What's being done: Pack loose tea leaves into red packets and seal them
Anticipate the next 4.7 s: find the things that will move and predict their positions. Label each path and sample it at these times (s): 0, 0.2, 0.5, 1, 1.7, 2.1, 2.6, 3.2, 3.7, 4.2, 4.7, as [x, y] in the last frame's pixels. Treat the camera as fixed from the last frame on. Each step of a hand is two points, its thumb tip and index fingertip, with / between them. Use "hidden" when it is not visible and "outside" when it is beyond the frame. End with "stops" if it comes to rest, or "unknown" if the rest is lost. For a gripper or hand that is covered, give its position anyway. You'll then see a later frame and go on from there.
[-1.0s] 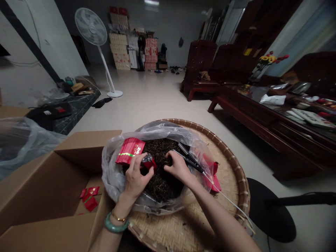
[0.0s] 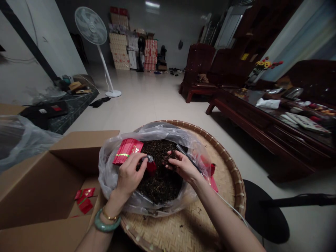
handful of dark tea leaves: [173, 160] [171, 158] [174, 155] [159, 153] [157, 155] [156, 158] [156, 157] hidden hidden hidden hidden
left hand: [145, 160]/[147, 156] [146, 157]/[148, 155] [146, 159]/[150, 157] [149, 160]/[150, 154] [152, 161]/[151, 153] [149, 160]/[148, 151] [149, 159]/[147, 150] [149, 159]/[147, 149] [147, 161]/[147, 156] [150, 162]/[147, 154] [150, 162]/[147, 153]
right hand: [168, 160]/[169, 154] [176, 149]/[172, 152] [174, 144]/[171, 147] [154, 149]/[154, 151] [157, 159]/[151, 156] [157, 163]/[151, 160] [157, 160]/[151, 159] [158, 153]/[149, 152] [166, 167]/[164, 165] [170, 162]/[169, 159] [155, 161]/[154, 158]

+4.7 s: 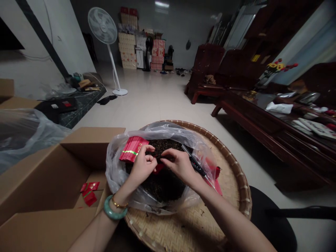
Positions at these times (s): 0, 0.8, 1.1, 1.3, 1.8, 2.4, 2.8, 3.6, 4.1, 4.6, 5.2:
red foil tea packet: [159, 167] [157, 168] [160, 168] [159, 168] [160, 162] [164, 167] [162, 175] [171, 178] [170, 172] [169, 181] [167, 178]
left hand: [156, 160]/[153, 151] [154, 160]/[150, 151] [158, 161]/[155, 151] [156, 160]/[152, 151] [156, 159]/[153, 150] [169, 176]/[164, 168] [169, 183]/[169, 171] [179, 191]/[175, 180] [177, 175]/[173, 167] [172, 167]/[166, 168] [177, 173]/[175, 170]
right hand: [161, 160]/[160, 157] [171, 157]/[168, 153] [164, 162]/[157, 156] [170, 153]/[166, 153] [157, 169]/[158, 169] [171, 173]/[169, 166] [171, 184]/[172, 182] [174, 172]/[176, 174] [173, 168]/[175, 167] [173, 166]/[177, 170] [171, 165]/[171, 166]

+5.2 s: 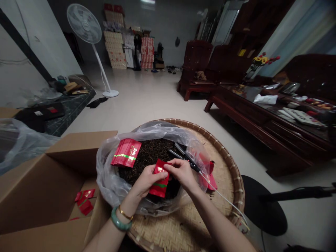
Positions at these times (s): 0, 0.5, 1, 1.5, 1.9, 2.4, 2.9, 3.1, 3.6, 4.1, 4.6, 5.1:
red foil tea packet: [160, 179] [159, 175] [160, 178] [162, 176] [162, 179] [160, 177] [161, 177] [161, 177] [163, 172] [160, 181] [78, 158] [69, 216]
red foil tea packet: hidden hidden hidden hidden hidden hidden hidden hidden hidden hidden [128, 148] [143, 151]
black handheld heat sealer: [185, 155] [179, 153] [175, 165] [174, 153] [174, 162] [172, 161] [175, 160] [174, 161] [183, 155] [192, 163] stops
left hand: [169, 173]/[168, 169] [167, 169]/[167, 166] [171, 174]/[169, 171] [171, 175]/[169, 173] [172, 174]/[169, 172] [170, 172]/[169, 170] [171, 172]/[169, 170] [171, 172]/[169, 170] [171, 171]/[169, 167] [164, 161]/[165, 168] [134, 154]/[133, 148] [140, 155]/[139, 153]
right hand: [163, 165]/[164, 167] [179, 159]/[180, 148] [176, 175]/[171, 158] [173, 158]/[170, 152] [172, 168]/[168, 159] [171, 167]/[168, 159] [171, 166]/[168, 159] [172, 165]/[169, 159] [178, 157]/[177, 150] [166, 167]/[167, 170] [149, 153]/[147, 138] [166, 155]/[165, 147]

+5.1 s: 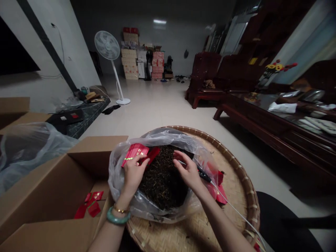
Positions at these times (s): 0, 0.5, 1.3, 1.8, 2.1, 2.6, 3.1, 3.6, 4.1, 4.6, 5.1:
red foil tea packet: [151, 155] [169, 173] [170, 173] [164, 176] [165, 174] [155, 167] [156, 167] [156, 171] [159, 169] [163, 172] [159, 177]
handful of dark tea leaves: hidden hidden hidden hidden hidden hidden hidden [175, 159] [180, 162] [181, 160] [185, 163]
left hand: [148, 159]/[148, 157] [169, 171]/[166, 170] [162, 172]/[163, 170] [157, 174]/[157, 165] [163, 179]/[168, 166] [158, 170]/[154, 161] [158, 172]/[153, 161] [159, 174]/[158, 162] [160, 175]/[160, 160] [162, 162]/[173, 157] [168, 174]/[170, 164]
right hand: [173, 161]/[173, 152] [175, 162]/[173, 158] [172, 172]/[170, 171] [172, 173]/[165, 178] [164, 173]/[165, 183] [176, 167]/[172, 159] [167, 166]/[163, 153] [171, 163]/[170, 155] [178, 161]/[176, 154] [180, 160]/[179, 153] [183, 163]/[181, 157]

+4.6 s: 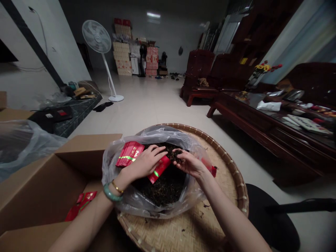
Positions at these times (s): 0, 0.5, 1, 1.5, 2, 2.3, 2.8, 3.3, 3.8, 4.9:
red foil tea packet: [159, 169] [156, 175] [152, 180] [158, 168] [169, 158] [171, 156] [169, 165] stops
handful of dark tea leaves: [177, 157] [181, 160] [180, 163] [182, 163] [186, 157] [189, 151] [181, 148] [177, 150] [174, 150] [173, 151]
left hand: [158, 160]/[169, 154] [164, 172]/[166, 162] [156, 170]/[163, 165] [157, 156]/[158, 157] [162, 162]/[163, 162] [168, 165]/[165, 166] [173, 164]/[173, 164] [173, 163]/[174, 161] [172, 162]/[174, 162] [169, 163]/[170, 162]
right hand: [177, 157]/[175, 151] [179, 160]/[177, 155] [182, 163]/[178, 156] [178, 156]/[178, 154] [189, 148]/[185, 148] [192, 144]/[189, 142] [186, 137]/[182, 139] [180, 135]/[177, 141] [177, 136]/[172, 144] [172, 147]/[171, 146]

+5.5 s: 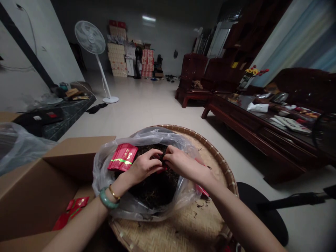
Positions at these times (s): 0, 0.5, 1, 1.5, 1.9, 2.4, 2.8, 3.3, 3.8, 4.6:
red foil tea packet: [164, 167] [161, 168] [163, 167] [163, 168] [161, 169] [159, 179] [162, 181] [160, 184] [157, 181] [159, 188]
black handheld heat sealer: hidden hidden hidden hidden hidden hidden [186, 164] [186, 164] [177, 159] [168, 174]
left hand: [162, 167]/[162, 167] [158, 166]/[160, 166] [158, 165]/[160, 166] [158, 169]/[160, 169] [158, 166]/[160, 163] [163, 163]/[162, 163] [164, 167]/[163, 166] [165, 173]/[165, 172] [166, 174]/[165, 170] [170, 183]/[169, 179]
right hand: [166, 162]/[163, 165] [165, 165]/[159, 164] [168, 167]/[164, 165] [166, 163]/[164, 164] [162, 167]/[164, 169] [163, 167]/[165, 171] [165, 165]/[165, 167] [163, 170]/[164, 172] [178, 164]/[180, 153] [170, 178]/[164, 168]

